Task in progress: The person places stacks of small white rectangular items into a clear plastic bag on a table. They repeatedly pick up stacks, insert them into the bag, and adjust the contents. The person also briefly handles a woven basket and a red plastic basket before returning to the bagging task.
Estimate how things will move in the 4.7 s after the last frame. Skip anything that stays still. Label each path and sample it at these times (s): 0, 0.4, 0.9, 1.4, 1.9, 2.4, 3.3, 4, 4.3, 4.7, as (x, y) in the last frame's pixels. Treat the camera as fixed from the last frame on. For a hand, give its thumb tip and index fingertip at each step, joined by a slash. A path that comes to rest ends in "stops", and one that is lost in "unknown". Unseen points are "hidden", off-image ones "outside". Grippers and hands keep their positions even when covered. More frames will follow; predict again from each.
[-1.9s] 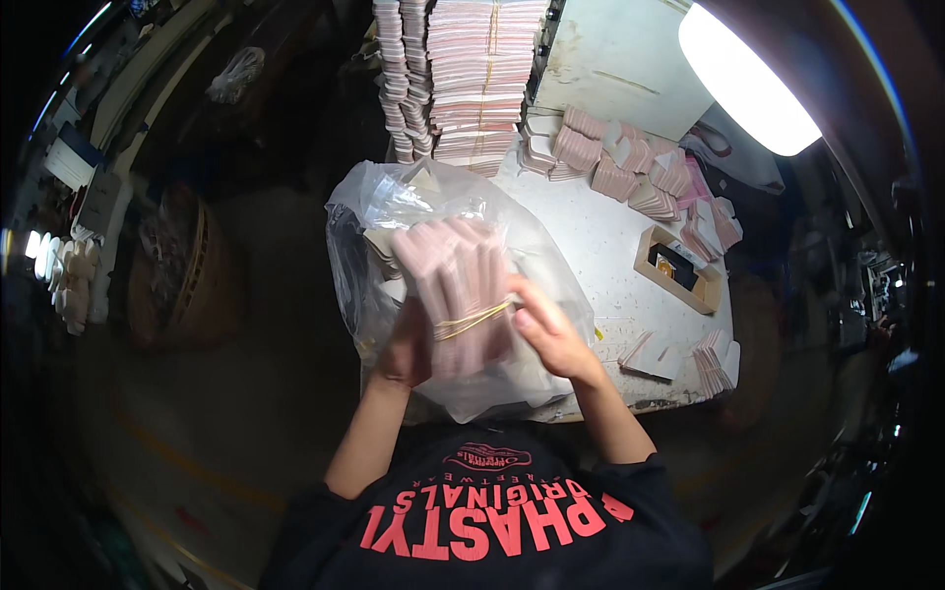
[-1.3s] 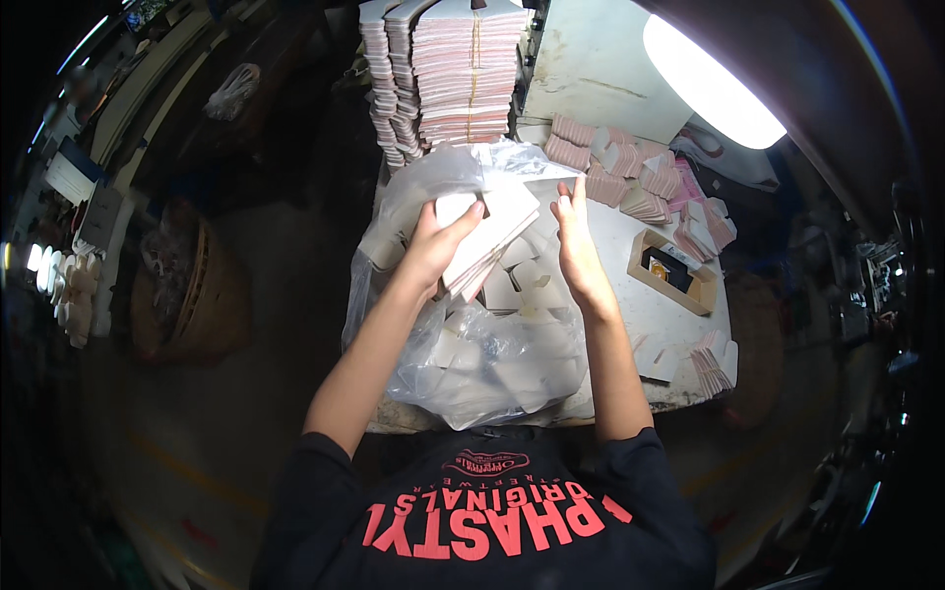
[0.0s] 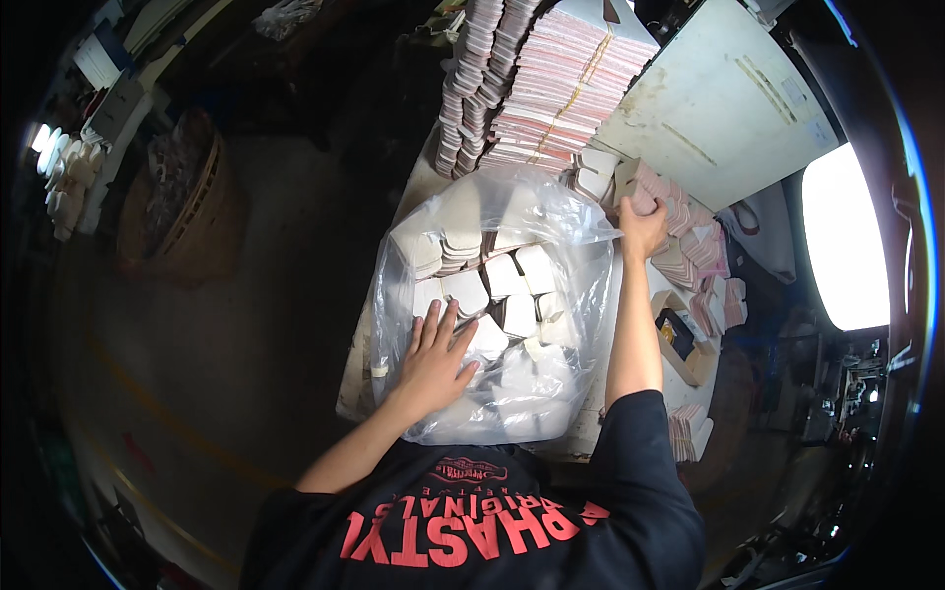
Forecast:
clear plastic bag: (495, 307) (488, 317) (498, 333) (498, 333) (498, 333) (498, 316) (487, 307) (488, 316) stops
banded stack of white notched pieces: (638, 189) (665, 270) (491, 325) (442, 317) (441, 299) stops
banded stack of white notched pieces: (676, 211) (676, 211) (676, 211) (676, 211) (676, 211) (676, 211) (669, 218) (557, 273) (542, 287) (541, 294)
left hand: (474, 365)/(474, 323) (483, 399)/(487, 354) (409, 341)/(435, 307) (404, 345)/(375, 257) (395, 326)/(373, 281) (437, 397)/(448, 389) (444, 396)/(442, 392) (446, 391)/(451, 386) stops
right hand: (629, 199)/(664, 198) (700, 311)/(679, 276) (544, 319)/(517, 283) (522, 322)/(495, 272) (452, 331)/(497, 268) (571, 285)/(559, 274) (683, 219)/(707, 218) (508, 287)/(560, 268) (526, 315)/(555, 277) (560, 316)/(596, 253)

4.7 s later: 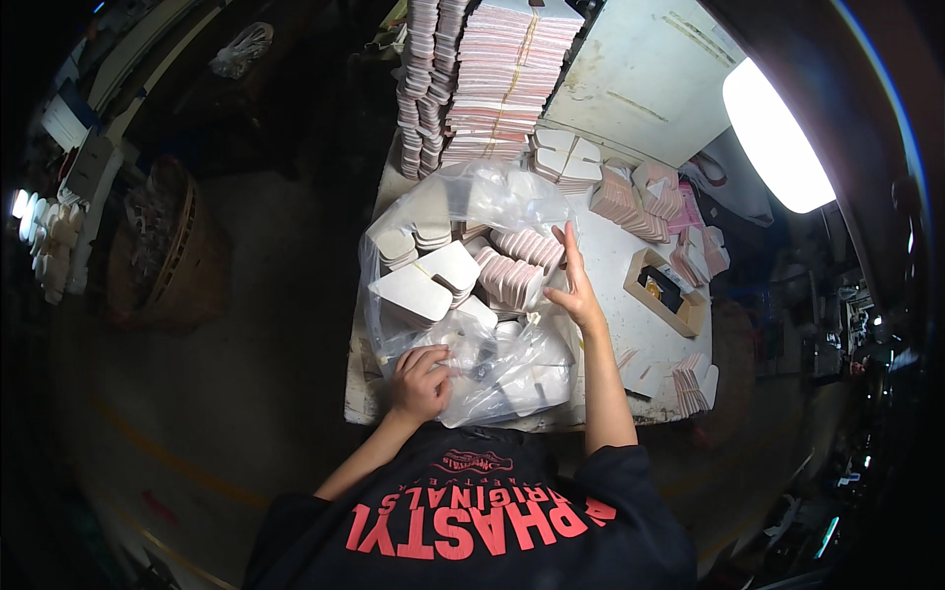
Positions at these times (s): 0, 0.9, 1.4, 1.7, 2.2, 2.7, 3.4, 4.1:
banded stack of white notched pieces: (518, 265) (526, 268) (514, 245) (501, 248) (511, 247) stops
banded stack of white notched pieces: (567, 158) (567, 158) (567, 158) (567, 158) (566, 154) (568, 158) (638, 227) (473, 329)
left hand: (445, 378)/(452, 373) (444, 377)/(451, 373) (444, 377)/(452, 373) (443, 378)/(451, 374) (444, 380)/(447, 378) (446, 386)/(451, 380) (456, 437)/(467, 425) (457, 421)/(447, 414)
right hand: (541, 286)/(564, 221) (537, 269)/(547, 248) (522, 229)/(537, 243) (511, 224)/(523, 225) (574, 179)/(586, 164) (564, 194)/(573, 158) (658, 216)/(671, 195) (506, 302)/(525, 287)

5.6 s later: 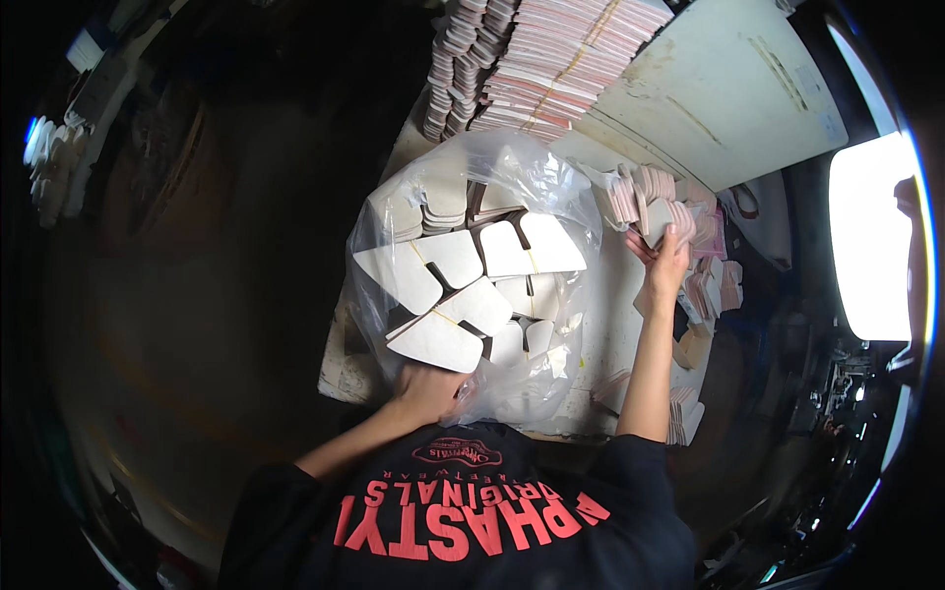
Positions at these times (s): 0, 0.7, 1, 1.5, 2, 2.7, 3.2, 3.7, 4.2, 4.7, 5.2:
clear plastic bag: (472, 280) (469, 274) (472, 285) (483, 282) (483, 282) (483, 282) (483, 282) (483, 282) (483, 282) (471, 304) (498, 309)
banded stack of white notched pieces: (647, 204) (575, 336) (550, 324) (554, 312) (550, 295) (543, 289) (552, 297) stops
banded stack of white notched pieces: (694, 211) (694, 211) (694, 211) (694, 211) (694, 211) (694, 211) (694, 211) (696, 209) (704, 213) (636, 337) (568, 362)
left hand: (463, 394)/(465, 374) (513, 453)/(543, 415) (513, 451)/(535, 427) (505, 366)/(574, 292) (525, 309)/(550, 256) (519, 265)/(517, 216) (535, 309)/(561, 267) (543, 330)/(568, 279) (540, 328)/(559, 289) (478, 465)/(517, 454) (495, 423)/(518, 391)
right hand: (673, 225)/(664, 216) (579, 362)/(601, 337) (543, 366)/(585, 321) (539, 341)/(588, 293) (549, 323)/(594, 271) (548, 315)/(582, 277) (550, 331)/(595, 271) (689, 225)/(740, 217) (724, 223)/(740, 226) (683, 361)/(685, 301) (562, 370)/(606, 342)

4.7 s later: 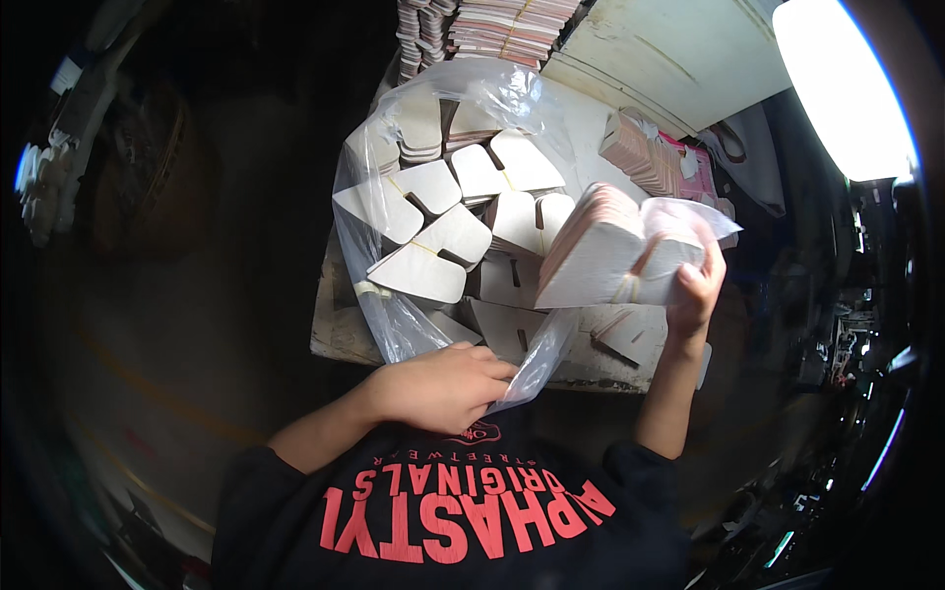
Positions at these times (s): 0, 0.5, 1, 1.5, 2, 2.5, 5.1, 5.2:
clear plastic bag: (455, 236) (479, 224) (467, 210) (495, 234) (501, 233) (486, 225) (465, 245) (467, 246)
banded stack of white notched pieces: (628, 254) (561, 276) (499, 306) (501, 288) (505, 284) (522, 292) stops
banded stack of white notched pieces: (628, 146) (628, 146) (628, 146) (628, 146) (628, 146) (628, 146) (412, 340) (416, 339)
left hand: (478, 408)/(519, 393) (489, 350)/(509, 313) (440, 239)/(469, 246) (489, 362)/(517, 326) (480, 374)/(510, 377) (481, 377)/(490, 331) (396, 434)/(399, 416) (403, 432)/(406, 416)
right hand: (680, 271)/(674, 217) (553, 284)/(595, 250) (497, 349)/(520, 251) (500, 326)/(513, 250) (514, 308)/(514, 243) (583, 312)/(591, 261) (470, 363)/(454, 340) (500, 340)/(476, 306)

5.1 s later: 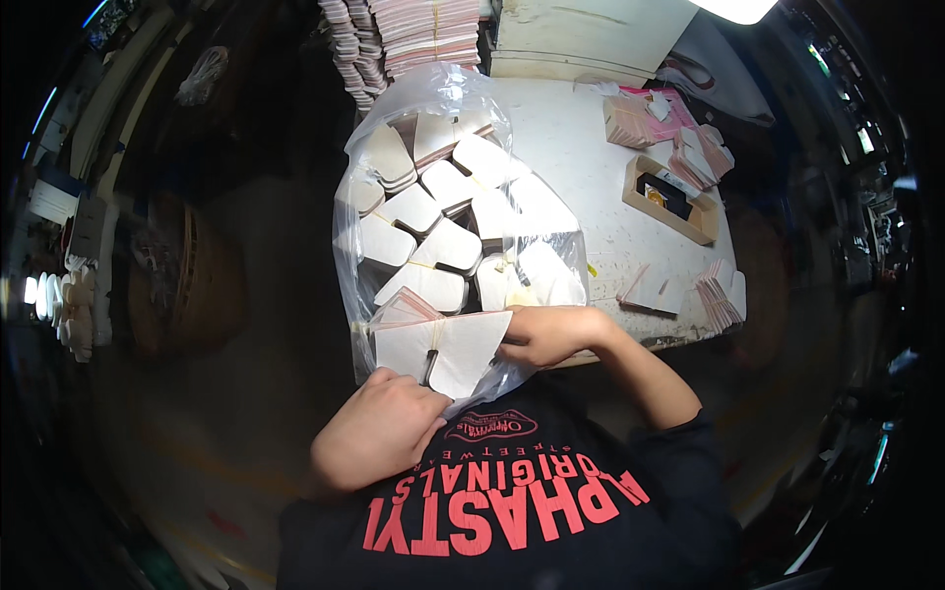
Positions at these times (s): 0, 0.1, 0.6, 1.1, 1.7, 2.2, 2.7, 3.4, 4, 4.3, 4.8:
banded stack of white notched pieces: (440, 345) (440, 342) (419, 335) (422, 334) (420, 338) (427, 337) (440, 337) (436, 338) (435, 339) (445, 344) (460, 351)
left hand: (435, 428)/(436, 412) (440, 425)/(442, 410) (447, 419)/(448, 405) (456, 418)/(452, 403) (449, 431)/(458, 396) (436, 408)/(452, 378) (435, 325)/(450, 289) (448, 195)/(443, 158) (466, 217)/(462, 174) (457, 246)/(458, 204) (456, 248)/(456, 207)
right hand: (495, 350)/(477, 334) (512, 319)/(484, 295) (435, 368)/(458, 343) (424, 336)/(451, 327) (440, 373)/(443, 320) (447, 354)/(447, 314) (444, 344)/(453, 315) (443, 343)/(449, 314) (444, 345)/(448, 316) (454, 356)/(445, 321) (473, 338)/(456, 323)

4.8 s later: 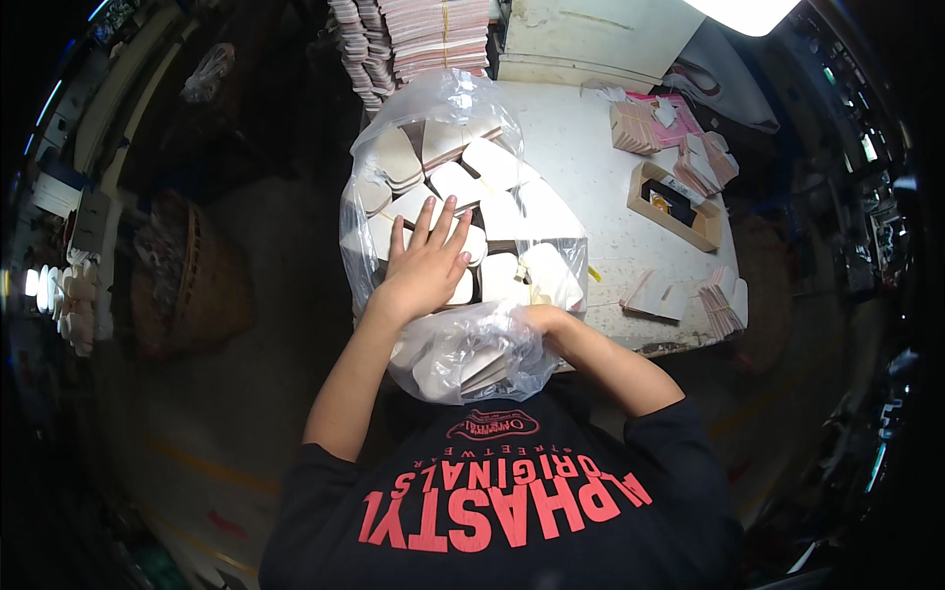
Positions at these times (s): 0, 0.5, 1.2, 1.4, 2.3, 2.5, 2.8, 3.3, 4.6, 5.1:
banded stack of white notched pieces: (527, 277) (527, 277) (527, 277) (527, 277) (526, 273) (520, 274) (519, 274) (527, 286) (558, 262) (531, 282)
banded stack of white notched pieces: (465, 358) (465, 357) (450, 342) (462, 339) (462, 339) (462, 339) (462, 339) (472, 333) (458, 328) (456, 330)
left hand: (462, 256)/(462, 215) (460, 266)/(464, 224) (405, 395)/(403, 381) (390, 397)/(392, 394) (417, 405)/(426, 380) (426, 405)/(432, 379) (432, 419)/(434, 386) (470, 394)/(489, 344) (474, 419)/(490, 396) (504, 384)/(503, 332)
right hand: (477, 345)/(460, 330) (481, 351)/(463, 328) (464, 343)/(453, 334) (473, 345)/(457, 331) (554, 239)/(535, 226) (534, 281)/(514, 245) (530, 296)/(514, 245) (547, 310)/(535, 260) (594, 280)/(593, 219) (548, 307)/(542, 252)

